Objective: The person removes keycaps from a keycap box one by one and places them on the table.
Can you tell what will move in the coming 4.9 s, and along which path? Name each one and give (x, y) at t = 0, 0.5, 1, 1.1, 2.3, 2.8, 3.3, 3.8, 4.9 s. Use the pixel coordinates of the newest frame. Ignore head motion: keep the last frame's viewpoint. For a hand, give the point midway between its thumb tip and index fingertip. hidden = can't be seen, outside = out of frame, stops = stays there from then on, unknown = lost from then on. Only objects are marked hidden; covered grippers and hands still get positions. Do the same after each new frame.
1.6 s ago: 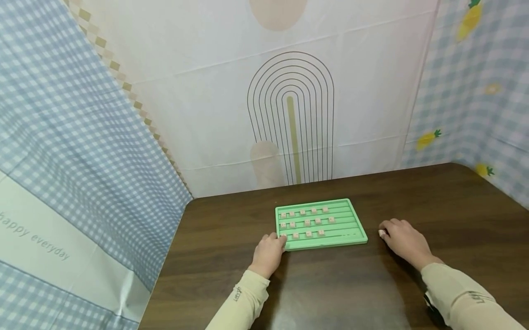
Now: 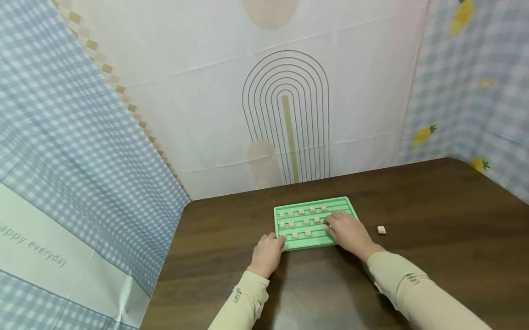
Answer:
pale pink keycap: (326, 226) (391, 226) (390, 230) stops
pale pink keycap: (308, 233) (308, 233) (308, 233) (308, 233) (306, 233) (315, 228) (364, 227) (373, 237) (374, 238)
right hand: (327, 225) (389, 226) (391, 230) (391, 228) (307, 231) (316, 229) (363, 227) (373, 235) (318, 231)

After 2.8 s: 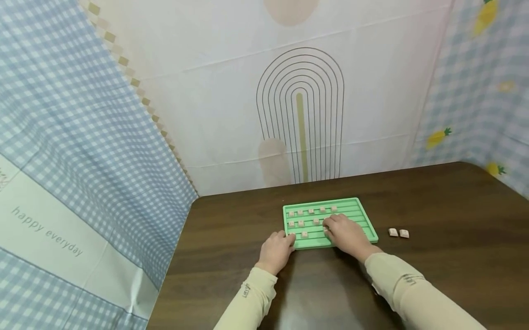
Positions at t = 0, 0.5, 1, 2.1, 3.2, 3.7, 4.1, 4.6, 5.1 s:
pale pink keycap: (326, 228) (376, 229) (385, 239) stops
pale pink keycap: (304, 235) (304, 235) (304, 235) (304, 235) (307, 230) (354, 225) (398, 240) (398, 242) hidden
right hand: (326, 229) (375, 229) (385, 237) (328, 231) (308, 228) (354, 222) (399, 238) (398, 241) (366, 228)

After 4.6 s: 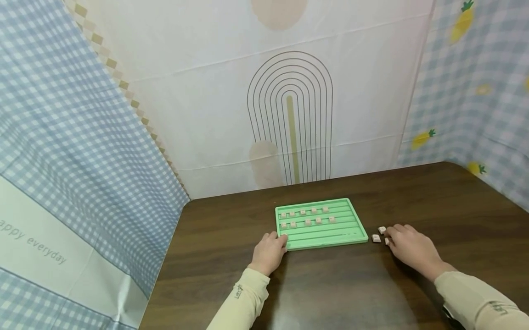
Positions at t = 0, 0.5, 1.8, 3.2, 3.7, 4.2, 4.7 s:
pale pink keycap: hidden hidden (285, 236) (400, 241) stops
right hand: (387, 239) (357, 228) (287, 235) (398, 241) (398, 243) (373, 223) (334, 218)

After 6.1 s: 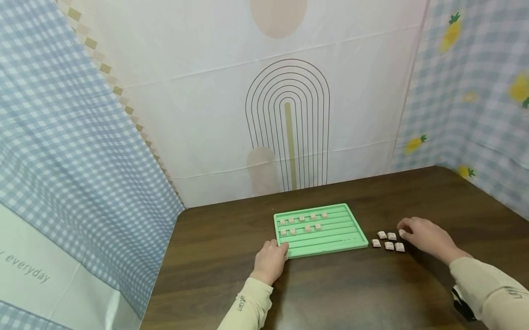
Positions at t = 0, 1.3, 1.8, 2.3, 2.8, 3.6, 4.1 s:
pale pink keycap: (318, 226) (318, 226) (318, 228) (317, 227) (351, 227) (378, 252) hidden
right hand: (399, 232) (347, 220) (316, 226) (317, 226) (349, 229) (377, 251) (361, 241)

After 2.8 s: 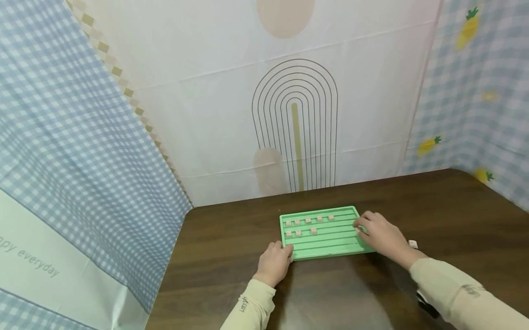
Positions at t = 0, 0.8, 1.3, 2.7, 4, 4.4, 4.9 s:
pale pink keycap: (358, 230) (386, 257) hidden hidden (388, 256) stops
pale pink keycap: (313, 231) (313, 231) (313, 231) (320, 226) (399, 260) stops
right hand: (355, 232) (384, 256) (368, 245) (320, 228) (397, 259) (372, 245) (309, 232)

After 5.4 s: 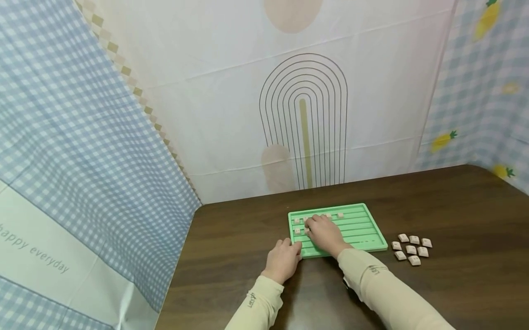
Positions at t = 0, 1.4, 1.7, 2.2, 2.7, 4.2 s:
pale pink keycap: (308, 230) (428, 263) (428, 265) (428, 266) (428, 266) hidden
pale pink keycap: (298, 231) (298, 231) (298, 231) (298, 231) (298, 231) (384, 246)
right hand: (307, 230) (424, 265) (426, 268) (399, 248) (312, 231) (380, 247)

